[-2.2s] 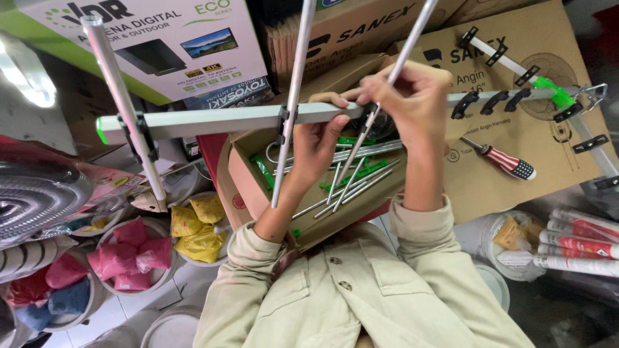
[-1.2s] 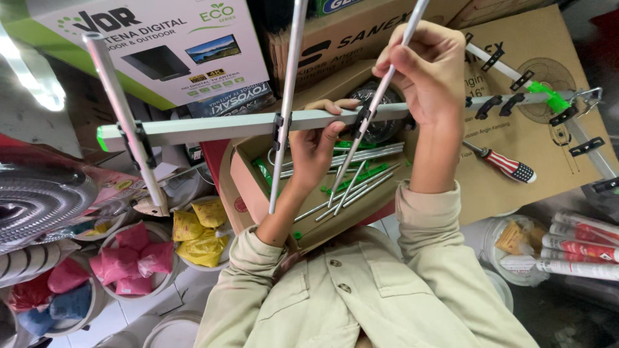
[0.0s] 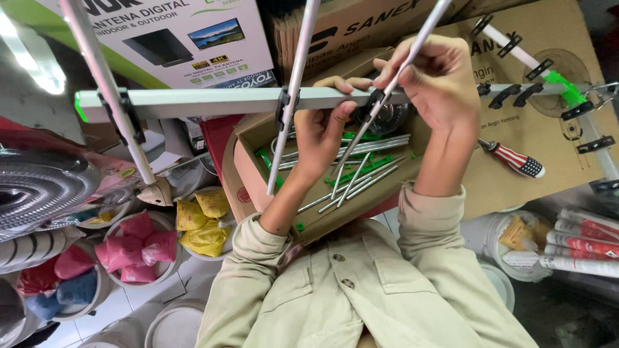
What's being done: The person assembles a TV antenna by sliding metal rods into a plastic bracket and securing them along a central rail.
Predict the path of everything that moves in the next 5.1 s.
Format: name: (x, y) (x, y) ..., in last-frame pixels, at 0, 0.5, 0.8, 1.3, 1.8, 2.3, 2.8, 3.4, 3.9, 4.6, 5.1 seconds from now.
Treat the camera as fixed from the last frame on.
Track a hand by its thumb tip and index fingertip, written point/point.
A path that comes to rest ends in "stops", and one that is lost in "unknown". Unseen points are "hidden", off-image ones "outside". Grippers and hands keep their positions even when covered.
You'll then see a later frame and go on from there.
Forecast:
aluminium antenna rail with black clips and green bracket: (387, 97) (392, 102) (395, 102) (395, 108) (395, 109) (395, 108) (394, 103) (393, 107) (393, 113) (391, 107) (385, 101)
long aluminium rod: (391, 89) (389, 91) (389, 92) (390, 98) (386, 100) (386, 101) (385, 98) (385, 103) (384, 114) (381, 112) (378, 108)
left hand: (353, 104)/(350, 94) (353, 110)/(351, 100) (353, 115)/(352, 101) (354, 120)/(353, 106) (353, 119)/(352, 106) (353, 118)/(352, 105) (353, 116)/(351, 99) (352, 120)/(349, 104) (356, 128)/(351, 110) (349, 127)/(344, 117) (345, 127)/(343, 116)
right hand: (402, 73)/(394, 62) (431, 22)/(406, 27) (409, 38)/(405, 35) (433, 39)/(410, 41) (419, 48)/(402, 30) (421, 56)/(403, 36) (409, 59)/(399, 36) (400, 74)/(394, 50) (402, 78)/(393, 74) (362, 186)/(352, 183) (350, 171)/(341, 167)

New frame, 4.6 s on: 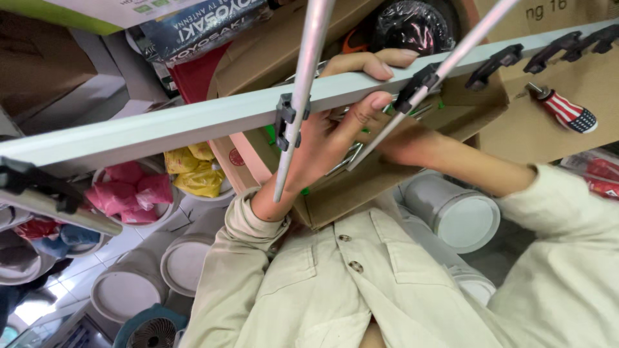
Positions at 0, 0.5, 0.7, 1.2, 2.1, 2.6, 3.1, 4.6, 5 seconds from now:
aluminium antenna rail with black clips and green bracket: (459, 66) (450, 55) (457, 53) (460, 51) (447, 57) (466, 53) (471, 58) (468, 47) (464, 49)
long aluminium rod: (440, 73) (436, 66) (439, 65) (438, 60) (403, 62) (435, 67) (438, 69) (432, 58) (435, 58)
left hand: (386, 97)/(379, 80) (379, 96)/(377, 78) (380, 95)/(375, 79) (378, 92)/(370, 77) (353, 89)/(341, 76) (377, 91)/(369, 77) (386, 90)/(378, 75) (376, 78)/(367, 61) (381, 80)/(372, 65)
right hand: (384, 149)/(371, 143) (370, 132)/(358, 126) (367, 117)/(356, 110) (358, 108)/(349, 99) (439, 134)/(449, 122) (462, 166)/(463, 159) (324, 165)/(322, 162) (335, 142)/(315, 129) (322, 139)/(305, 124)

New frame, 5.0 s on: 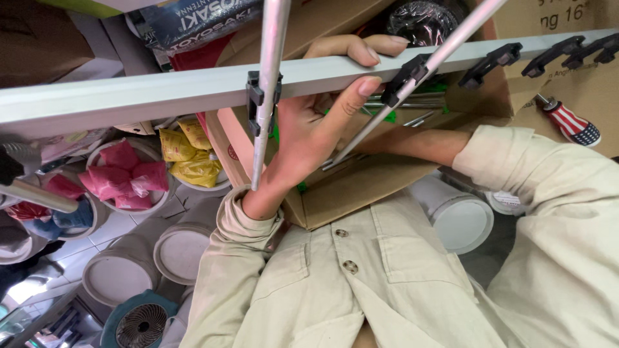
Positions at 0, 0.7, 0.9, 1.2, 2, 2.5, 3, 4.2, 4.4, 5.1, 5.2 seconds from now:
aluminium antenna rail with black clips and green bracket: (462, 55) (459, 62) (400, 87) (417, 93) (440, 75) (448, 63) (405, 50) (545, 24) (552, 27) (499, 21) (488, 18)
long aluminium rod: (432, 63) (418, 63) (360, 62) (287, 98) (343, 124) (393, 84) hidden (396, 74) (404, 76) hidden hidden
left hand: (374, 83)/(366, 67) (360, 89)/(355, 76) (313, 108)/(312, 96) (263, 150)/(265, 131) (551, 114)/(579, 72) outside outside/(592, 30) outside outside outside outside
right hand: (319, 137)/(303, 120) (399, 142)/(399, 133) (484, 124)/(476, 125) (566, 83)/(552, 76) (574, 36)/(565, 30) (584, 29)/(574, 30) (552, 56)/(546, 56) outside outside outside outside

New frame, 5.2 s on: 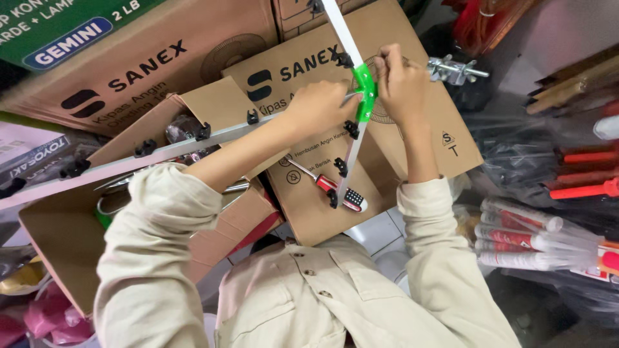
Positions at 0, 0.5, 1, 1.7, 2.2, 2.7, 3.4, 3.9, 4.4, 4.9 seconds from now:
aluminium antenna rail with black clips and green bracket: (164, 153) (164, 153) (165, 159) (163, 164) (165, 169) (161, 167) stops
left hand: (364, 99)/(343, 97) (356, 104)/(348, 98) (353, 106)/(346, 98) (350, 108)/(341, 98) (348, 114)/(336, 104) stops
right hand: (376, 56)/(382, 57) (381, 112)/(384, 113) (379, 139)/(380, 137) (354, 91)/(355, 81) (349, 93)/(354, 84) (346, 98)/(361, 85) (346, 105)/(356, 89) (344, 101)/(359, 93) (346, 99)/(364, 95) (351, 90)/(354, 82)

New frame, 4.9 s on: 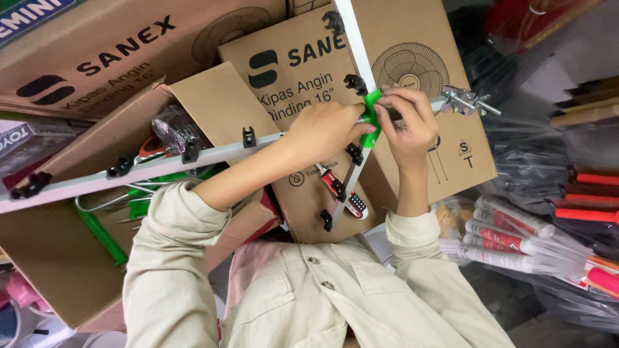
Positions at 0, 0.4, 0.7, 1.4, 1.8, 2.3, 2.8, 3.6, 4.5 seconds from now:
aluminium antenna rail with black clips and green bracket: (150, 170) (150, 166) (148, 170) (154, 173) (152, 174) (151, 172) (153, 171) (107, 222) (118, 184)
screwdriver with American flag handle: (337, 189) (337, 189) (337, 189) (337, 189) (337, 189) (337, 189) (337, 189) (337, 189) (367, 112)
left hand: (371, 132)/(357, 119) (375, 130)/(360, 116) (376, 130)/(362, 115) (376, 130)/(361, 114) (374, 129)/(360, 95) (371, 127)/(359, 86) (368, 123)/(364, 103) (324, 157)/(315, 139) (312, 133)/(308, 113)
right hand: (379, 104)/(384, 98) (382, 102)/(388, 96) (384, 107)/(387, 97) (374, 107)/(390, 95) (382, 104)/(390, 96) (386, 100)/(393, 93) (401, 120)/(412, 85) (422, 125)/(434, 104) (383, 112)/(391, 89)

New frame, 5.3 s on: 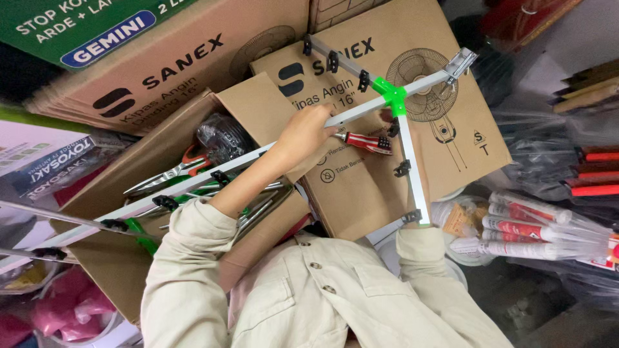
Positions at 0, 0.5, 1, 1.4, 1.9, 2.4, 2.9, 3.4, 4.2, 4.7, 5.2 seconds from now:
aluminium antenna rail with black clips and green bracket: (193, 183) (189, 202) (220, 189) (232, 189) (231, 192) (171, 220) (132, 240) (134, 239) (142, 226) (147, 235) (149, 232)
long aluminium rod: (77, 220) (73, 259) (113, 234) (147, 201) (175, 199) (153, 216) (68, 264) (79, 259) (55, 272) (76, 259) (61, 264)
left hand: (335, 129)/(332, 119) (330, 142)/(320, 112) (216, 204)/(202, 197) (232, 198)/(220, 191) (151, 319)/(155, 317) (82, 269)/(98, 235) (93, 256)/(110, 236) (101, 255)/(117, 240) (114, 252)/(122, 217) (114, 256)/(129, 234) (111, 255)/(127, 234)
right hand: (384, 130)/(393, 108) (408, 90)/(395, 98) (413, 93)/(396, 100) (302, 206)/(311, 182) (237, 194)/(244, 179) (229, 187)/(243, 179) (46, 267)/(61, 217) (55, 248)/(77, 236) (32, 268)/(59, 215) (57, 238)/(66, 222) (40, 249)/(47, 225)

